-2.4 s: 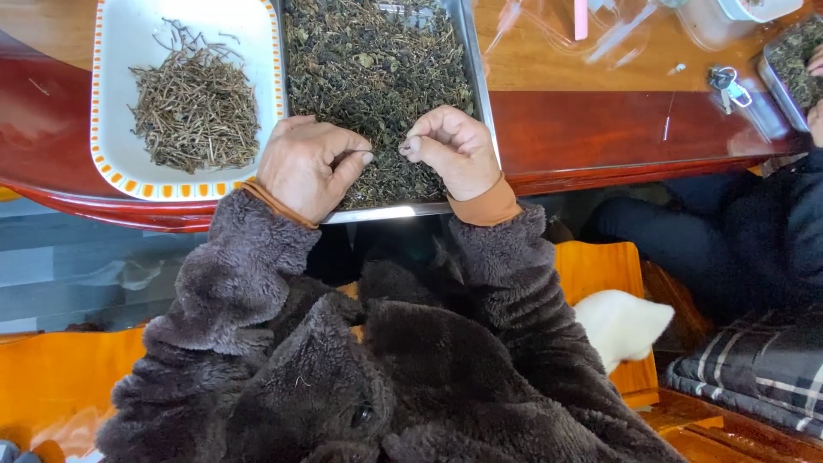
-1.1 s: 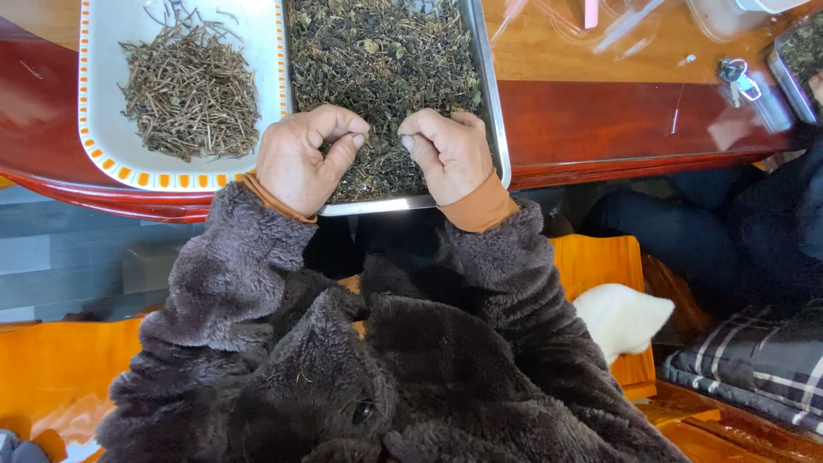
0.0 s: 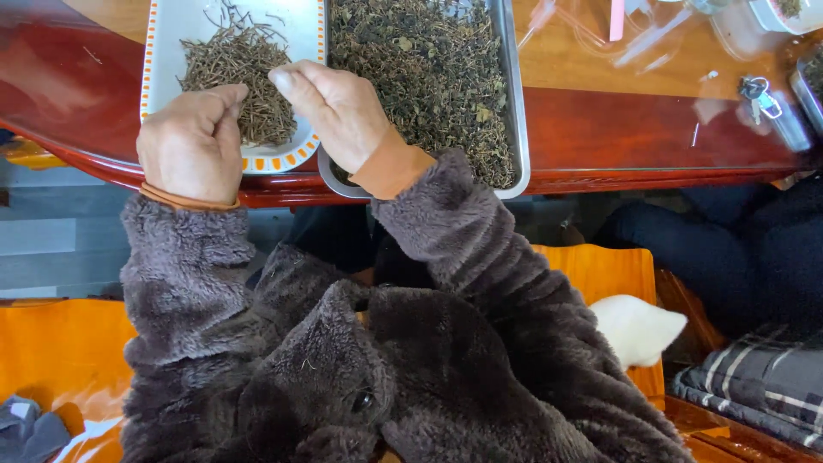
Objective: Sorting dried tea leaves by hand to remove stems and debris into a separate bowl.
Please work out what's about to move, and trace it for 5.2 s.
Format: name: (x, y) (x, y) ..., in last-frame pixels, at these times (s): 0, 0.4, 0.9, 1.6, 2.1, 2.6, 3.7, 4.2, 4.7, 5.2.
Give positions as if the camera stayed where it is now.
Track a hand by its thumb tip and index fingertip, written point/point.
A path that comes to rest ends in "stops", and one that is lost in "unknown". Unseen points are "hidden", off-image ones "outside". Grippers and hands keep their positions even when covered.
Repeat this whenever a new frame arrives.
left hand: (228, 99)/(243, 91) (232, 124)/(239, 112) (368, 126)/(370, 120) (387, 136)/(384, 137) (397, 137)/(387, 144) (390, 145)/(393, 144) (398, 151)/(396, 144) (399, 120)/(404, 120) (403, 118)/(391, 128) (392, 107)/(393, 107)
right hand: (284, 80)/(269, 85) (413, 87)/(409, 87) (435, 129)/(426, 117) (400, 162)/(408, 133) (437, 131)/(446, 133) (435, 127)/(441, 122) (448, 123)/(445, 115) (450, 122)/(443, 115) (424, 137)/(426, 138) (387, 145)/(394, 145)

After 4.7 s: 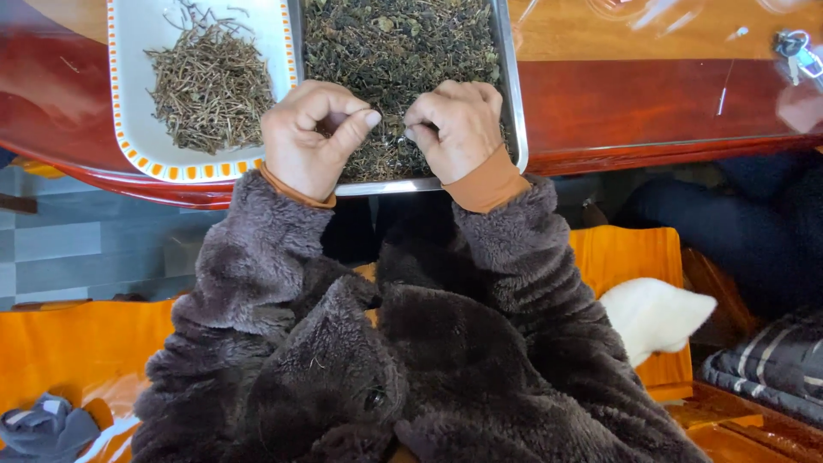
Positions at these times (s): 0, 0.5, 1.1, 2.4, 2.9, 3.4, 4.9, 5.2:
left hand: (376, 110)/(363, 122) (362, 99)/(364, 99) (397, 156)/(382, 139) (385, 123)/(382, 129) (385, 120)/(380, 118) (393, 126)/(391, 124) (352, 133)/(359, 123) (373, 142)/(372, 140)
right hand: (409, 126)/(411, 128) (371, 138)/(378, 137) (431, 94)/(431, 108) (430, 105)/(418, 110) (420, 109)/(415, 109) (398, 115)/(397, 120) (407, 119)/(404, 118) (411, 120)/(408, 120)

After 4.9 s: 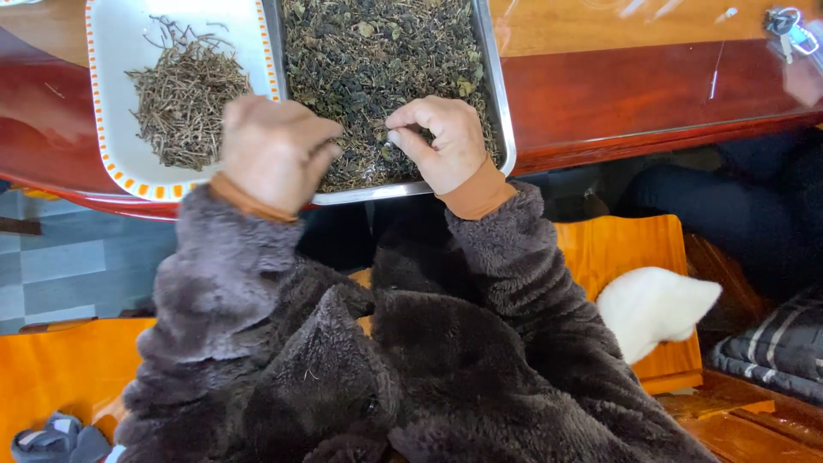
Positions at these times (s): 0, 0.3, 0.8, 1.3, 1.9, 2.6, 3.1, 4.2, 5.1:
thin dark tea stem: hidden hidden hidden hidden (378, 126) (368, 123) (354, 114) (367, 122) hidden
left hand: (335, 142)/(342, 132) (359, 149)/(358, 147) (347, 116)/(355, 124) (336, 117)/(366, 117) (353, 131)/(363, 130) (358, 119)/(361, 128) (349, 117)/(347, 121) (354, 121)/(358, 130) (278, 97)/(275, 100)
right hand: (389, 125)/(386, 125) (393, 126)/(390, 126) (395, 133)/(393, 134) (388, 140)/(389, 140) (390, 122)/(389, 120) (373, 127)/(369, 130) (394, 146)/(398, 140) (378, 138)/(375, 122) (420, 123)/(415, 108)

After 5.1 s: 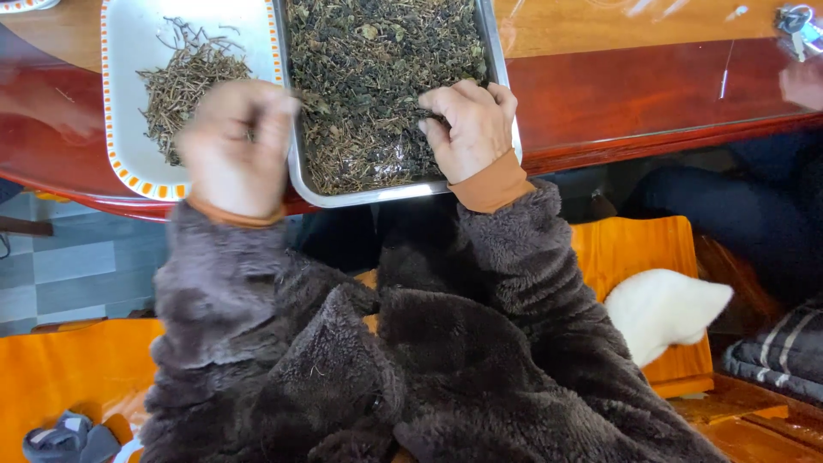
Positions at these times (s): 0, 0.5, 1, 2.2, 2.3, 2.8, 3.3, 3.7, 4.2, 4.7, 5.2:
thin dark tea stem: hidden hidden hidden hidden hidden hidden hidden (390, 129) (381, 126) (381, 125) (366, 118)
left hand: (286, 95)/(283, 99) (312, 107)/(321, 116) (363, 111)/(366, 126) (350, 113)/(362, 103) (356, 116)/(366, 106) (373, 124)/(373, 116) (336, 105)/(347, 86) (344, 114)/(355, 99) (373, 128)/(371, 118) (376, 125)/(370, 125) (361, 115)/(360, 130)
right hand: (425, 122)/(421, 107) (401, 121)/(400, 117) (420, 130)/(414, 139) (404, 118)/(401, 127) (403, 119)/(401, 127) (397, 118)/(396, 133) (374, 153)/(376, 144) (390, 129)/(395, 128) (388, 132)/(386, 121) (383, 128)/(385, 109) (389, 138)/(391, 113)

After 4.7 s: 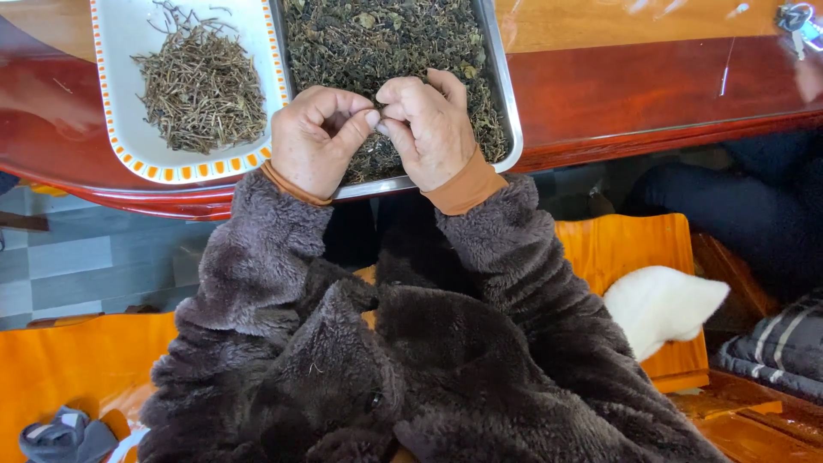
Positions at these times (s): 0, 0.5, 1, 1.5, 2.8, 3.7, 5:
thin dark tea stem: (379, 112) (364, 104) (369, 112) hidden hidden hidden hidden
left hand: (375, 113)/(369, 112) (360, 101)/(358, 117) (355, 99)/(352, 117) (216, 96)/(186, 60) (332, 113)/(353, 90) (369, 130)/(367, 128) (213, 100)/(176, 47)
right hand: (381, 115)/(384, 96) (387, 127)/(390, 101) (392, 125)/(396, 126) (379, 146)/(393, 151) (399, 117)/(397, 129) (380, 124)/(381, 121) (394, 105)/(383, 105)

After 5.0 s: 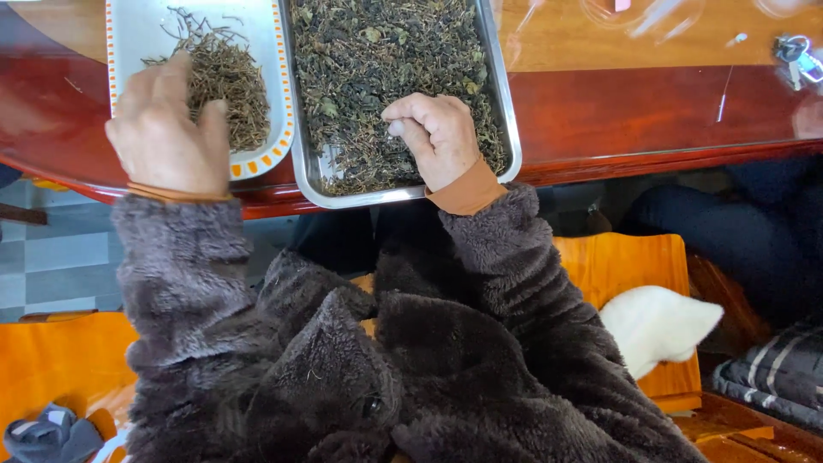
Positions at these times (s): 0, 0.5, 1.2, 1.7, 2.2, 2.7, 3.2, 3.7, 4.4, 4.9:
left hand: (218, 104)/(184, 52) (375, 125)/(367, 133) (341, 104)/(333, 114) (366, 124)/(362, 111) (360, 125)/(366, 117) (349, 145)/(371, 150) (378, 171)/(359, 170) (370, 136)/(361, 141) (359, 115)/(357, 131) (342, 112)/(345, 96)
right hand: (395, 117)/(384, 117) (377, 132)/(383, 130) (364, 147)/(376, 140) (382, 144)/(390, 126) (393, 126)/(400, 124) (425, 110)/(418, 102) (420, 111)/(414, 115) (402, 129)/(400, 134) (410, 118)/(405, 125) (404, 124)/(404, 125)

